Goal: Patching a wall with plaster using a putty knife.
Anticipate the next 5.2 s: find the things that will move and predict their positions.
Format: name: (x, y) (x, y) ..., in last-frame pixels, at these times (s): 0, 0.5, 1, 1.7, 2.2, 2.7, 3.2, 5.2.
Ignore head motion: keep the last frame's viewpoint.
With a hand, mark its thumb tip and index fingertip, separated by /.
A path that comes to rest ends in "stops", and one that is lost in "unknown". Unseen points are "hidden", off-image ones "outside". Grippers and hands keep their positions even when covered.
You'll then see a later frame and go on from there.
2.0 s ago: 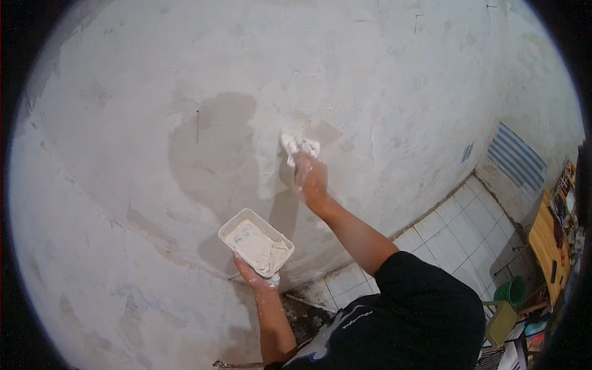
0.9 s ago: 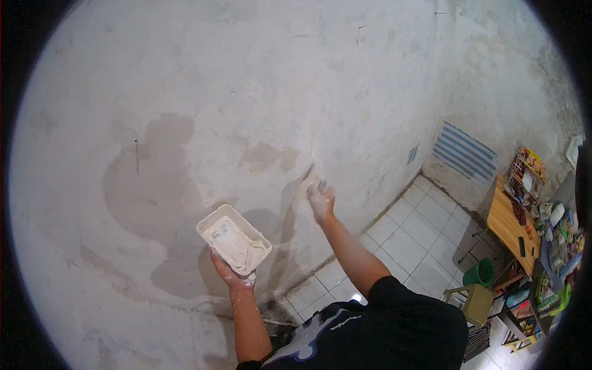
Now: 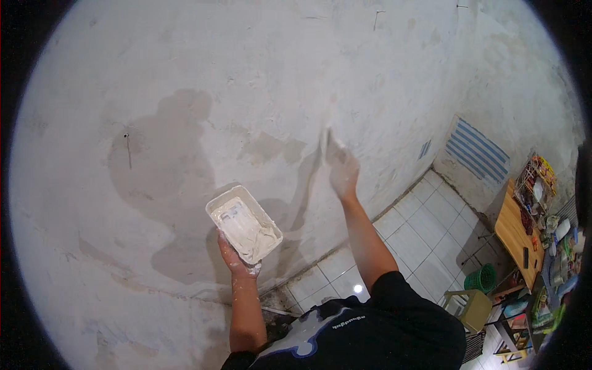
white rectangular plaster tub: (244, 223) (245, 222) (243, 224) (241, 226) (235, 227) (263, 214) (279, 211) (264, 220)
plaster-covered putty knife: (333, 147) (291, 167) (321, 137) (313, 139) (267, 193) (301, 201) (301, 214) (323, 143)
right hand: (337, 161)/(334, 150) (307, 181)/(303, 169) (322, 143)/(321, 139) (317, 160)/(314, 150) (281, 206)/(272, 198) (313, 202)/(307, 199) (308, 217)/(305, 215) (319, 159)/(324, 151)

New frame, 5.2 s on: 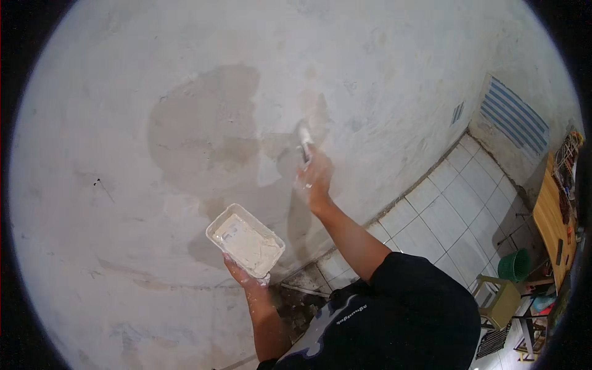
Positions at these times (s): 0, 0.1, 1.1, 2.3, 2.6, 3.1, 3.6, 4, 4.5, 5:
white rectangular plaster tub: (245, 240) (243, 242) (241, 247) (251, 235) (252, 235) (253, 232) (258, 232) stops
plaster-covered putty knife: (305, 141) (270, 170) (349, 152) (288, 173) (359, 144) (337, 150) (325, 141) (371, 135) (348, 166) (345, 144)
left hand: (223, 253)/(231, 234) (221, 254)/(230, 234) (220, 262)/(226, 242) (226, 249)/(236, 228) (229, 246)/(240, 225) (228, 244)/(240, 223) (233, 242)/(246, 223) stops
right hand: (301, 163)/(308, 151) (284, 185)/(282, 169) (346, 157)/(350, 156) (310, 182)/(304, 170) (346, 154)/(346, 144) (342, 168)/(341, 162) (331, 160)/(330, 152) (362, 148)/(365, 141) (359, 159)/(354, 156) (345, 165)/(342, 158)

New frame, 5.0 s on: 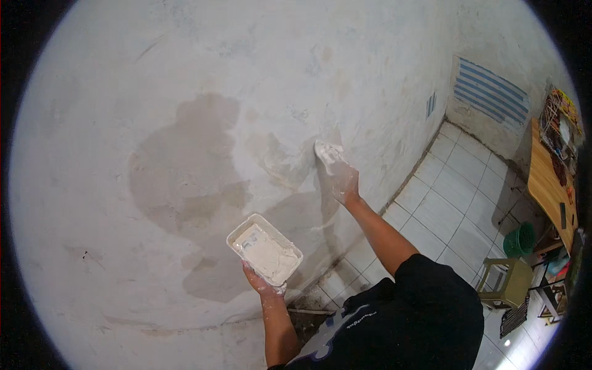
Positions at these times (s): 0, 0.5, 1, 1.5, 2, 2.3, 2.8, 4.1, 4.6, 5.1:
white rectangular plaster tub: (265, 250) (266, 248) (273, 238) (277, 241) (275, 241) (274, 241) (289, 234) (271, 236) stops
plaster-covered putty knife: (329, 154) (357, 164) (335, 185) (359, 152) (334, 195) (343, 153) (376, 164) (360, 102) (329, 133) (317, 142)
left hand: (241, 260)/(251, 242) (242, 258)/(253, 239) (246, 248)/(260, 230) (251, 248)/(265, 232) unknown
right hand: (332, 174)/(329, 167) (360, 167)/(357, 161) (342, 192)/(342, 185) (356, 152)/(356, 151) (342, 197)/(341, 191) (341, 166)/(343, 160) (375, 167)/(375, 163) (361, 111)/(359, 104) (346, 148)/(336, 144) (334, 156)/(328, 147)

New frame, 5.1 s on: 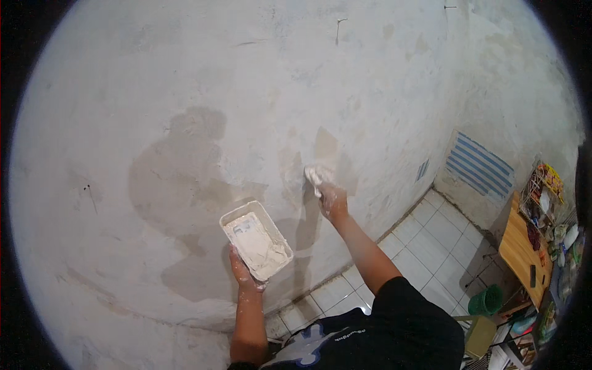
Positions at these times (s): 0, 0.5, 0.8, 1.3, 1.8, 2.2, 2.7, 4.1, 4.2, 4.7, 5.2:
plaster-covered putty knife: (317, 176) (358, 138) (316, 167) (347, 165) (348, 163) (309, 187) (348, 134) (377, 149) (378, 147) (321, 194) (311, 220)
left hand: (232, 244)/(247, 229) (234, 244)/(249, 228) (234, 240)/(248, 225) (237, 243)/(253, 227) (233, 241)/(250, 224) (229, 240)/(245, 221) (228, 247)/(244, 227) (232, 243)/(249, 223) (231, 246)/(247, 225) (233, 240)/(250, 221) (242, 238)/(256, 220)
right hand: (328, 190)/(325, 182) (361, 144)/(359, 141) (329, 182)/(322, 171) (348, 178)/(351, 171) (349, 182)/(345, 168) (317, 201)/(313, 191) (353, 134)/(349, 133) (375, 150)/(374, 146) (376, 146)/(376, 143) (325, 201)/(322, 191) (316, 234)/(317, 223)

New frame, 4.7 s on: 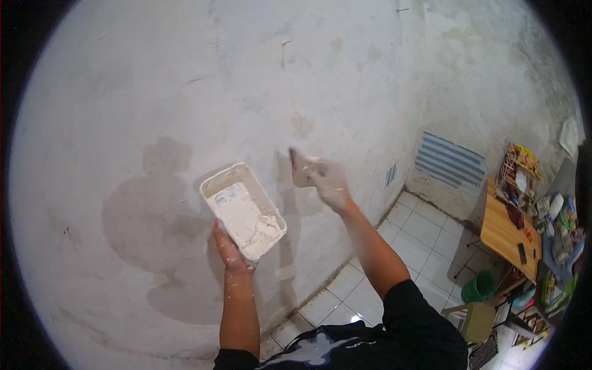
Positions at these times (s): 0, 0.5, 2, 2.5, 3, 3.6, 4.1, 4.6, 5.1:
white rectangular plaster tub: (243, 211) (248, 207) (279, 216) (286, 192) (278, 198) (277, 198) (276, 197) (274, 204) (287, 194)
plaster-covered putty knife: (304, 169) (300, 187) (330, 255) (364, 150) (322, 144) (330, 139) (323, 148) (336, 107) (363, 106)
left hand: (214, 218)/(232, 200) (225, 212)/(239, 196) (254, 216)/(270, 205) (264, 194)/(279, 183) (255, 207)/(265, 191) (255, 207)/(263, 191) (254, 208)/(261, 190) (255, 215)/(258, 197) (268, 203)/(273, 184)
right hand: (310, 177)/(305, 167) (307, 200)/(306, 190) (334, 245)/(333, 243) (374, 151)/(367, 150) (330, 153)/(329, 148) (343, 146)/(338, 140) (338, 160)/(334, 152) (342, 124)/(338, 114) (368, 113)/(362, 104)

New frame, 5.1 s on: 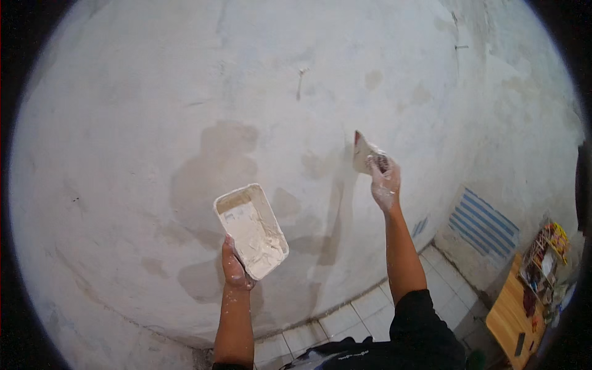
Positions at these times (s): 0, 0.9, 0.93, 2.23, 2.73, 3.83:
white rectangular plaster tub: (251, 230) (247, 230) (247, 230) (249, 237) (252, 234) (182, 193)
plaster-covered putty knife: (366, 154) (371, 156) (368, 152) (301, 245) (365, 173) (293, 171)
left hand: (225, 235)/(244, 218) (220, 239)/(234, 218) (221, 237)/(235, 217) (230, 242)/(235, 223) (227, 237)/(245, 219) (141, 190)/(170, 168)
right hand: (370, 164)/(366, 153) (368, 158)/(371, 156) (369, 155)/(372, 153) (313, 252)/(316, 246) (373, 188)/(370, 179) (305, 188)/(300, 176)

